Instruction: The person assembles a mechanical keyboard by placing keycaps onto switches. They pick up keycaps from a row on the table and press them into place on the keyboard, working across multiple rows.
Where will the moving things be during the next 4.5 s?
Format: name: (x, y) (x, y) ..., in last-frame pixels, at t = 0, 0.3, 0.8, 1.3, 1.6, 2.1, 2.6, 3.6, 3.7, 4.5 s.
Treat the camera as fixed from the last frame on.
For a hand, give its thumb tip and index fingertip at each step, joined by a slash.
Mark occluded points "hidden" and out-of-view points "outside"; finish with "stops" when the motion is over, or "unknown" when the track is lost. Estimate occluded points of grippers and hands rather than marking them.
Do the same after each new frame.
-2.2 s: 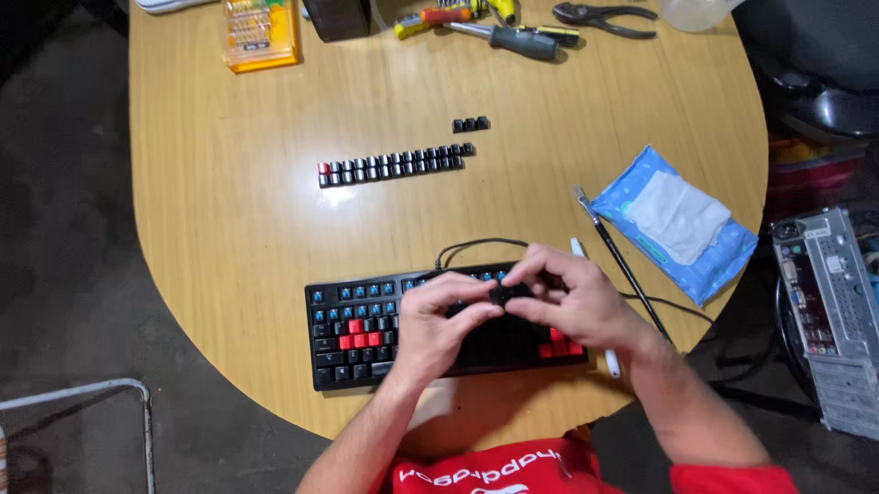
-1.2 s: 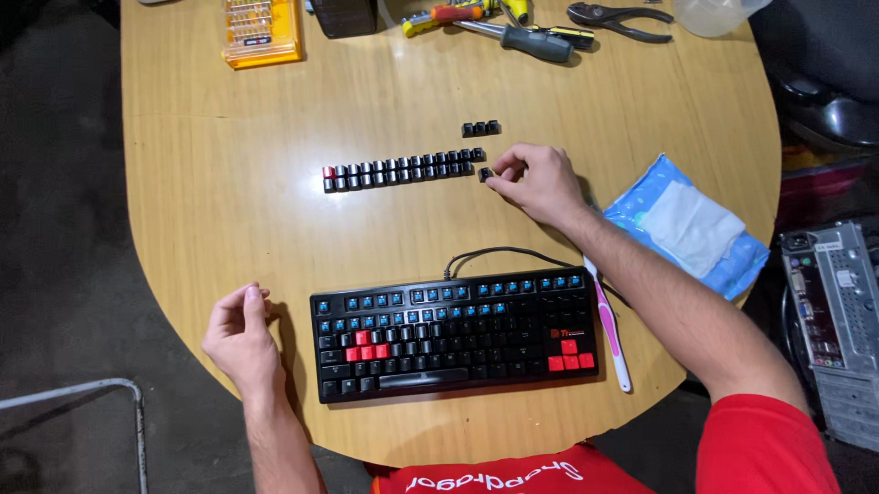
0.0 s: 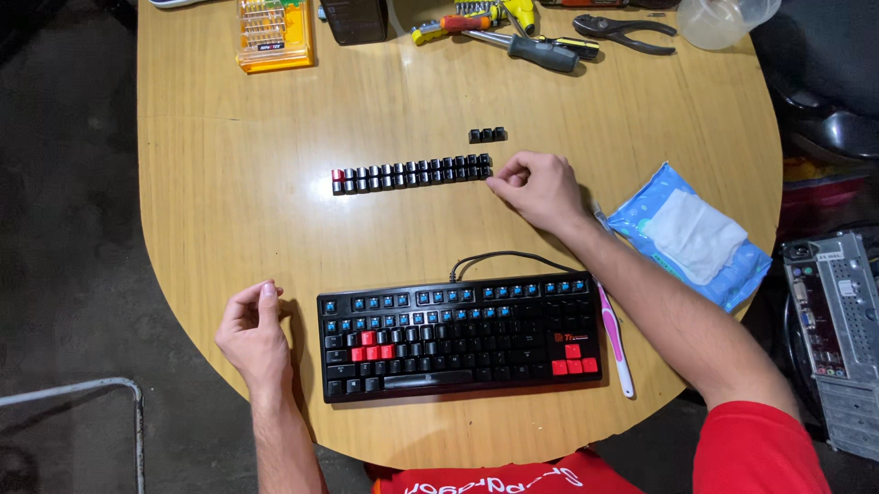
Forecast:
black ring keycap puller: hidden (582, 240) (568, 322) (551, 417) (560, 329) (551, 317) (546, 320) (551, 321) (570, 323) (559, 318)
left hand: (273, 287)/(271, 282) (316, 314)/(319, 311) (552, 438)/(550, 425) (538, 428)/(535, 421) (513, 386)/(491, 315) (477, 405)/(445, 294) (488, 402)/(479, 290) (487, 397)/(470, 284) (484, 397)/(469, 284) (484, 398)/(477, 292)
right hand: (496, 185)/(501, 181) (541, 238)/(561, 250) (565, 479)/(558, 438) (541, 435)/(549, 403) (543, 340)/(558, 319) (540, 322)/(543, 311) (535, 326)/(537, 321) (545, 331)/(548, 325) (572, 337)/(578, 331) (551, 321)/(555, 315)

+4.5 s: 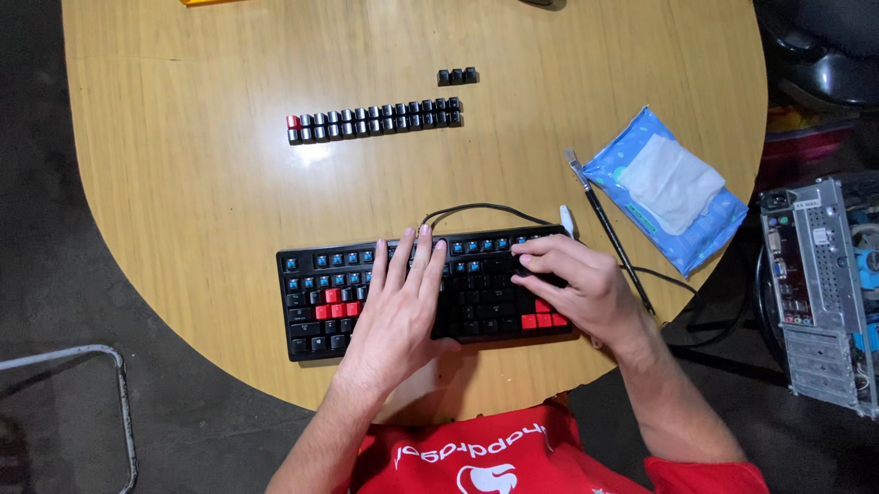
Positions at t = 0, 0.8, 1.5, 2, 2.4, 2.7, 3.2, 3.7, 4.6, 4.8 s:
black ring keycap puller: (523, 269) (510, 274) (539, 275) (535, 214) (531, 165) (530, 136) (514, 126) hidden hidden hidden
wide black keycap: hidden hidden (517, 287) (501, 282) (484, 241) (483, 142) (477, 131) (477, 117) stops
left hand: (452, 353)/(442, 245) (456, 354)/(439, 248) (527, 308)/(517, 269) (499, 292)/(487, 269) (469, 271)/(455, 234) (280, 227)/(268, 205) (242, 235)/(232, 224) stops
right hand: (515, 273)/(520, 266) (505, 286)/(508, 275) (543, 289)/(555, 264) (562, 269)/(538, 253) (500, 247)/(500, 227) (496, 153)/(494, 132) (488, 145)/(487, 124) (490, 129)/(487, 108) (484, 129)/(481, 109) (481, 129)/(480, 109)

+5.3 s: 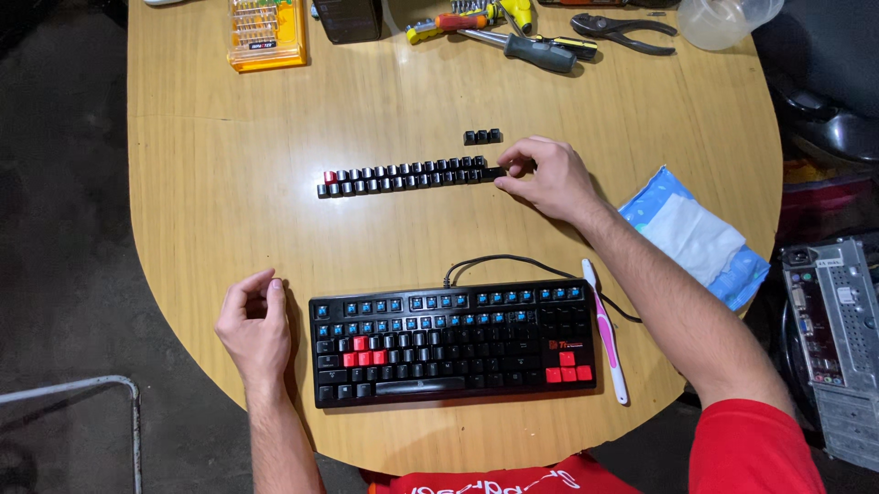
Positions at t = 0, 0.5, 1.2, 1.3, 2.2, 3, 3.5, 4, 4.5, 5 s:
black ring keycap puller: hidden (573, 171) (595, 386) (599, 429) (457, 377) (360, 363) (339, 355) (338, 357) (338, 369) (337, 383)
medium-width black keycap: (325, 347) (325, 347) (325, 347) (325, 347) (325, 347) (325, 347) hidden hidden hidden (326, 389)
left hand: (277, 283)/(272, 273) (279, 284)/(273, 273) (591, 445)/(584, 431) (581, 439)/(574, 428) (286, 330)/(287, 324) (357, 415)/(318, 345) (348, 410)/(318, 345) (345, 416)/(308, 335) (350, 417)/(314, 329) (352, 402)/(324, 337)
right hand: (501, 185)/(501, 164) (534, 173)/(536, 163) (589, 464)/(596, 444) (593, 448)/(583, 413) (447, 396)/(457, 372) (349, 371)/(357, 353) (333, 363)/(332, 354) (329, 364)/(335, 363) (329, 365)/(333, 368) (333, 399)/(337, 379)

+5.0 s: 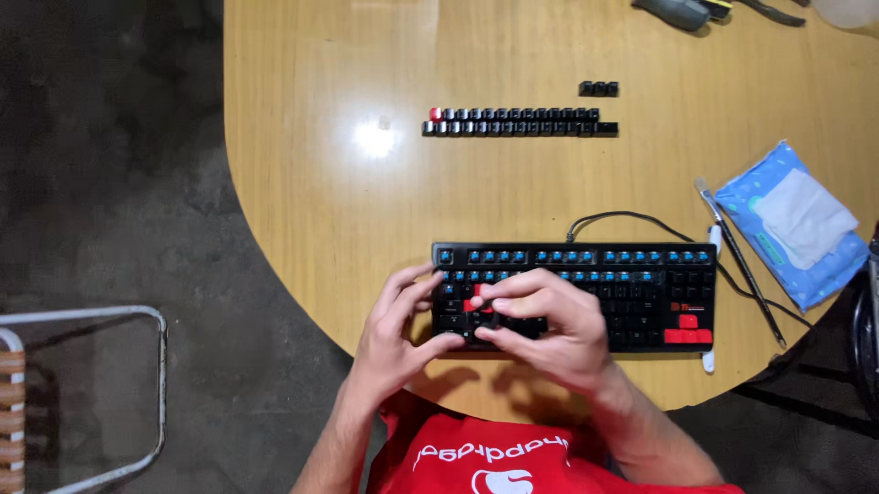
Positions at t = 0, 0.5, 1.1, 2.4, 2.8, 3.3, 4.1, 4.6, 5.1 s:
black ring keycap puller: (488, 314) (552, 324) (585, 265) (552, 236) (511, 271) (479, 292) (492, 303) (519, 289) (546, 259)
medium-width black keycap: (481, 318) (530, 323) (424, 162) (428, 138) stops
small black keycap: (466, 283) (466, 283) (466, 283) (466, 283) hidden hidden (479, 292) (508, 287) (458, 163)
left hand: (465, 341)/(442, 274) (525, 331)/(520, 314) (425, 169)/(418, 156) (425, 146)/(416, 152) (416, 218)/(412, 205) (475, 372)/(443, 270) (470, 355)/(442, 263) (503, 296)/(503, 277) (459, 172)/(452, 158)
right hand: (480, 329)/(492, 310) (544, 338)/(573, 327) (569, 280)/(599, 257) (541, 256)/(562, 229) (502, 287)/(520, 264) (471, 300)/(476, 291) (488, 312)/(491, 309) (513, 306)/(527, 296) (538, 275)/(547, 245)

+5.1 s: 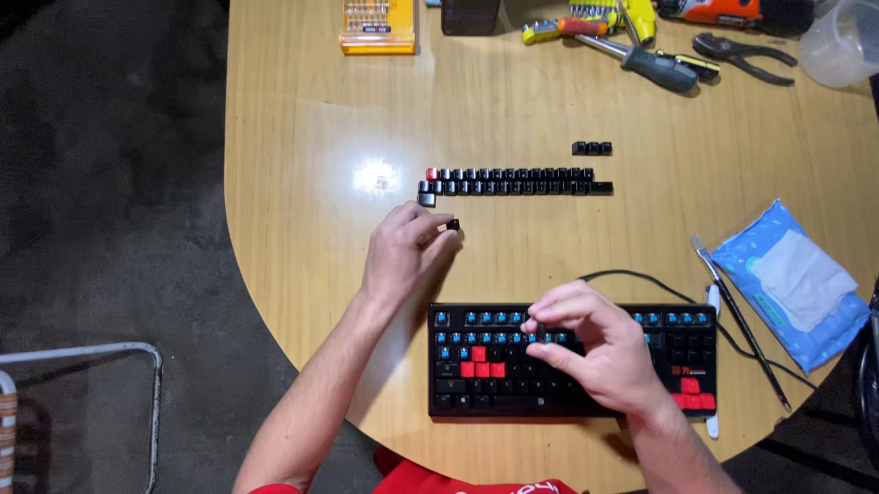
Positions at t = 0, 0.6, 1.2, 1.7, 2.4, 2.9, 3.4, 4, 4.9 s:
black ring keycap puller: (540, 335) (542, 336) (540, 339) (541, 338) (498, 349) (483, 357) (520, 368) (550, 351) (512, 242)
small black keycap: (453, 225) (447, 208) (441, 201) stops
red keycap: (478, 353) (478, 353) (478, 353) (478, 353) (478, 353) (475, 356) (500, 369) (504, 357) (480, 242)
left hand: (454, 234)/(447, 218) (448, 215)/(439, 214) (443, 211)/(430, 208) (423, 208)/(408, 211) (435, 320)/(415, 277) (461, 444)/(448, 326) (466, 443)/(443, 321) (505, 367)/(505, 348) (429, 229)/(426, 217)
right hand: (532, 350)/(540, 322) (535, 351)/(546, 322) (532, 355)/(543, 327) (534, 352)/(545, 325) (488, 359)/(494, 345) (476, 368)/(477, 371) (506, 389)/(520, 382) (540, 370)/(563, 345) (487, 254)/(490, 238)

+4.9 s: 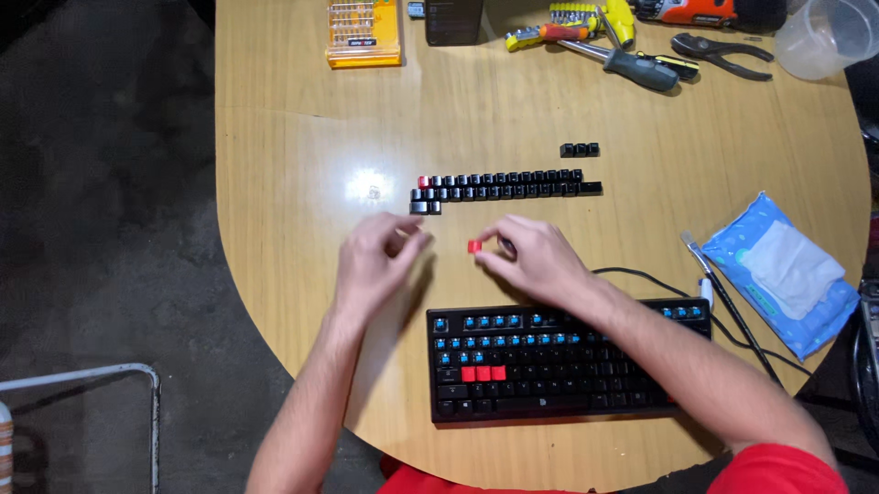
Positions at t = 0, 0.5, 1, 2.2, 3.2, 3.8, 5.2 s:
black ring keycap puller: (507, 246) (492, 220) (481, 216) (576, 408) (541, 465) stops
red keycap: (475, 247) (459, 216) (450, 209) stops
thin black paintbrush: (728, 305) (728, 305) (728, 305) (728, 305) (602, 277) (442, 236) (499, 247)
left hand: (424, 236)/(421, 225) (414, 219)/(402, 216) (414, 220)/(406, 217) (595, 429)/(593, 419) (472, 364)/(467, 352) (393, 240)/(389, 235) (445, 298)/(448, 291)
right hand: (482, 259)/(485, 243) (468, 225)/(472, 218) (458, 217)/(462, 215) (607, 456)/(607, 425) (636, 296)/(634, 285) (494, 238)/(497, 234) (688, 299)/(738, 273)

